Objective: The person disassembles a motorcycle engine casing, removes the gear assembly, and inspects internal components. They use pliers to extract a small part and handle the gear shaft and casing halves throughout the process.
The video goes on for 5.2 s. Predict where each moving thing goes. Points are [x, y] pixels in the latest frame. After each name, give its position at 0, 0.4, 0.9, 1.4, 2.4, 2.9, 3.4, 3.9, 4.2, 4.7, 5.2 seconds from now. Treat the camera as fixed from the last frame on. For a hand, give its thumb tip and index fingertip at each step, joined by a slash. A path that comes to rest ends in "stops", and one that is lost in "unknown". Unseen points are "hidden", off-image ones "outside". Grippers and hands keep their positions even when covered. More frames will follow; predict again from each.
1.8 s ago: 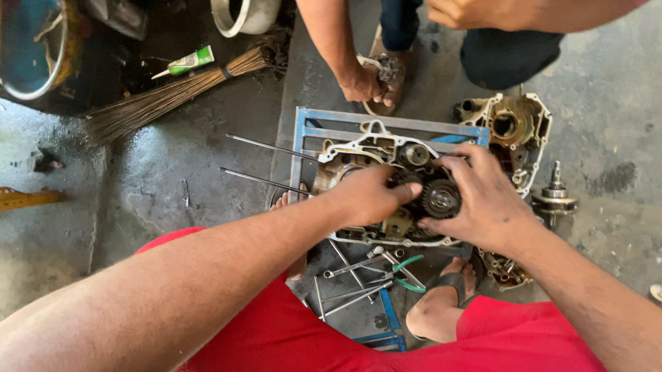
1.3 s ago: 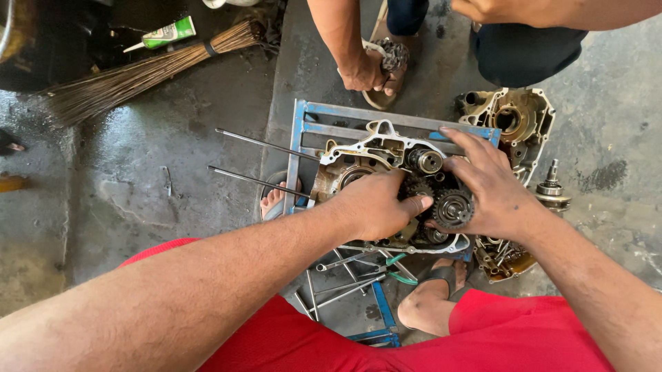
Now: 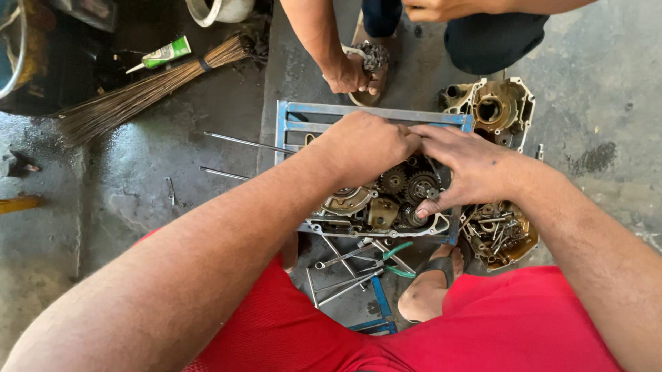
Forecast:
cylindrical gear shift drum: hidden [409, 147] [408, 148] [408, 138] [407, 111] [506, 216] [504, 224] [502, 232] stops
left hand: [395, 152]/[404, 146] [380, 156]/[393, 141] [376, 155]/[398, 140] [370, 167]/[393, 145] [422, 120]/[420, 88] [446, 138]/[442, 109] [405, 175]/[387, 146] [413, 142]/[397, 138] [410, 145]/[406, 141] [384, 149]/[393, 145] [378, 204]/[401, 155]
right hand: [426, 218]/[412, 146] [419, 219]/[421, 153] [411, 214]/[425, 148] [406, 214]/[398, 156] [457, 204]/[431, 125] [493, 236]/[479, 208] [510, 186]/[503, 174] [442, 174]/[435, 161] [438, 161]/[434, 141] [434, 158]/[419, 139] [428, 154]/[418, 136]

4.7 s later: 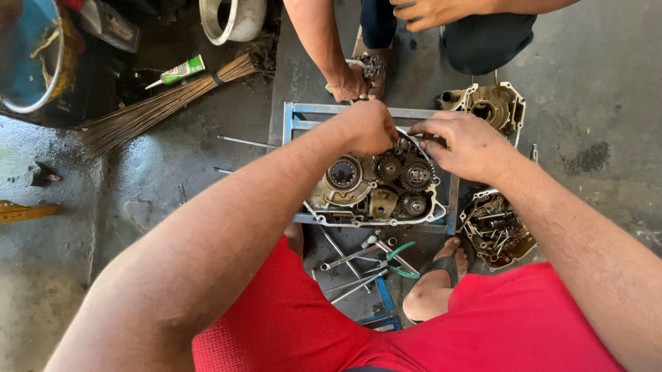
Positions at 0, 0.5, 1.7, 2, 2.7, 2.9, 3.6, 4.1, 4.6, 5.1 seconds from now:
transmission gear assembly: [405, 172] [405, 172] [405, 172] [405, 172] [417, 181] [418, 181] [419, 178] [408, 172] stops
left hand: [383, 144]/[391, 141] [378, 191]/[398, 146] [376, 195]/[394, 154] [393, 202]/[417, 148] [417, 191]/[429, 171] [419, 191]/[428, 171] [418, 185]/[432, 169] [390, 168]/[389, 138] [363, 158]/[359, 128] [373, 299]/[372, 295]
right hand: [428, 148]/[414, 132] [422, 144]/[413, 129] [431, 131]/[414, 144] [425, 141]/[408, 146] [431, 140]/[403, 147] [431, 142]/[402, 151] [428, 142]/[400, 152] [433, 140]/[431, 154] [439, 147]/[426, 144] [424, 135]/[403, 145]

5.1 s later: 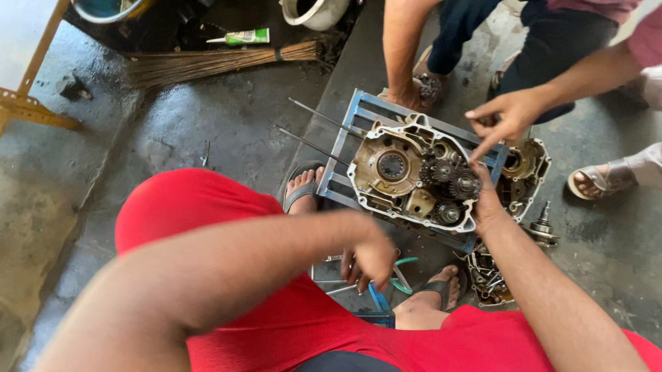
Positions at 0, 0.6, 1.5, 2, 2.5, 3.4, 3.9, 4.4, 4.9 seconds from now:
engine casing half with two long studs: [416, 174] [419, 176] [414, 176] [420, 178] [423, 178] stops
transmission gear assembly: [454, 179] [455, 179] [426, 169] [430, 169] [433, 168] [461, 182] stops
long shaft with a small gear: [448, 213] [448, 213] [448, 213] [448, 213] [448, 213] [448, 213] [457, 221] [459, 222] [474, 223]
left hand: [382, 291]/[377, 290] [401, 168]/[394, 167] [408, 180]/[402, 177] [411, 191]/[406, 187] [408, 205]/[404, 199] [378, 171]/[358, 172] [397, 172]/[360, 153] [404, 183]/[381, 156] [440, 247]/[442, 240]
right hand: [472, 156]/[446, 162] [473, 157]/[444, 158] [418, 181]/[444, 146] [423, 186]/[430, 147] [427, 185]/[430, 148] [446, 200]/[466, 156] [450, 227]/[465, 214] [455, 228]/[467, 216] [467, 225]/[482, 217]

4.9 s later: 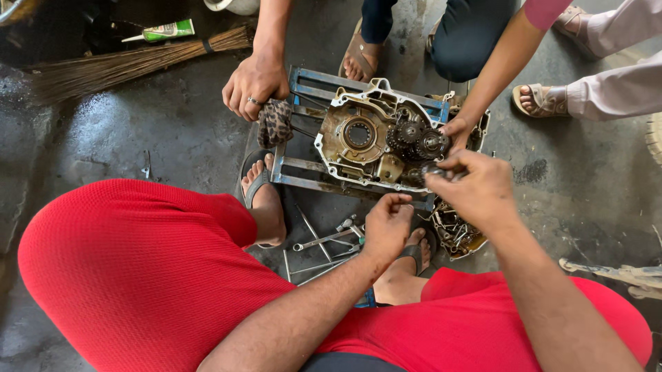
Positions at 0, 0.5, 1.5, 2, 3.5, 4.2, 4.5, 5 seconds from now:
engine casing half with two long studs: [383, 139] [383, 139] [383, 139] [383, 139] [387, 137] [389, 132] [388, 138] [427, 166]
transmission gear assembly: [418, 139] [418, 139] [418, 139] [421, 139] [415, 134] [420, 119] [429, 115] hidden
long shaft with a small gear: [437, 174] [503, 180] [476, 221] hidden hidden hidden hidden hidden
left hand: [409, 206]/[410, 200] [460, 195]/[476, 187] [494, 223]/[476, 228] [364, 187]/[359, 187] [388, 171]/[368, 174] [392, 166]/[385, 158] [395, 162]/[383, 157] [450, 154]/[428, 174]
right hand: [430, 177]/[442, 167] [570, 170]/[562, 167] [575, 207]/[575, 200] [434, 163]/[457, 119] [383, 152]/[417, 112] [396, 123]/[421, 108] [397, 121]/[424, 105] unknown

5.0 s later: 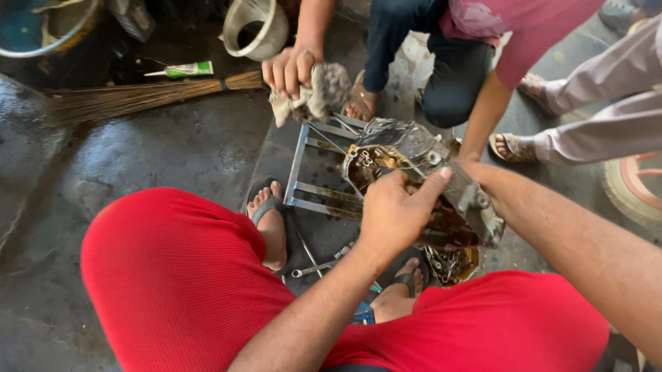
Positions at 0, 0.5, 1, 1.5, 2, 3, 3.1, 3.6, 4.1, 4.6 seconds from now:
engine casing half with two long studs: [426, 186] [434, 220] [441, 256] [456, 236] [472, 239] [454, 252] [454, 250] [447, 250] [464, 251] [475, 254]
left hand: [445, 175]/[426, 194] [507, 274]/[473, 266] [413, 294]/[366, 185] [438, 267]/[378, 184] [445, 264]/[390, 182] [391, 252]/[383, 197] [393, 251]/[382, 196] [392, 251]/[380, 200] [449, 286]/[398, 212] [454, 285]/[418, 220]

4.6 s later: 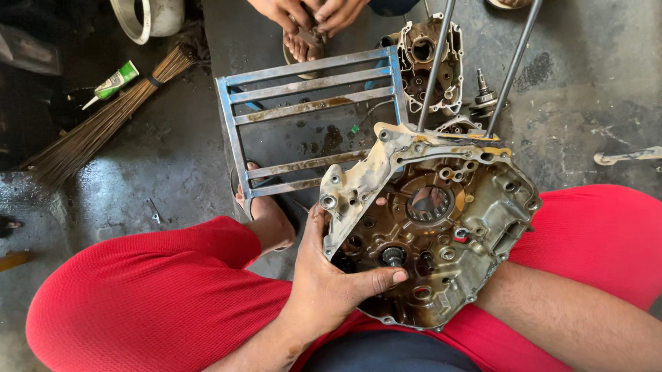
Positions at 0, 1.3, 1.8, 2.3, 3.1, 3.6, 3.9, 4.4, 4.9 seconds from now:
engine casing half with two long studs: [426, 225] [400, 242] [333, 239] [310, 181] [283, 142] [293, 108] [291, 122] [300, 139] [298, 137]
transmission gear assembly: hidden hidden [437, 200] [518, 170] [512, 169] [501, 177] [497, 175] [467, 196] [397, 254]
left hand: [403, 277]/[357, 198] [362, 275]/[350, 225] [297, 250]/[314, 233] [279, 205]/[274, 194] [259, 182]/[223, 134] [287, 153]/[306, 118] [290, 179]/[307, 158] [320, 219]/[330, 191] [377, 221]/[386, 203]

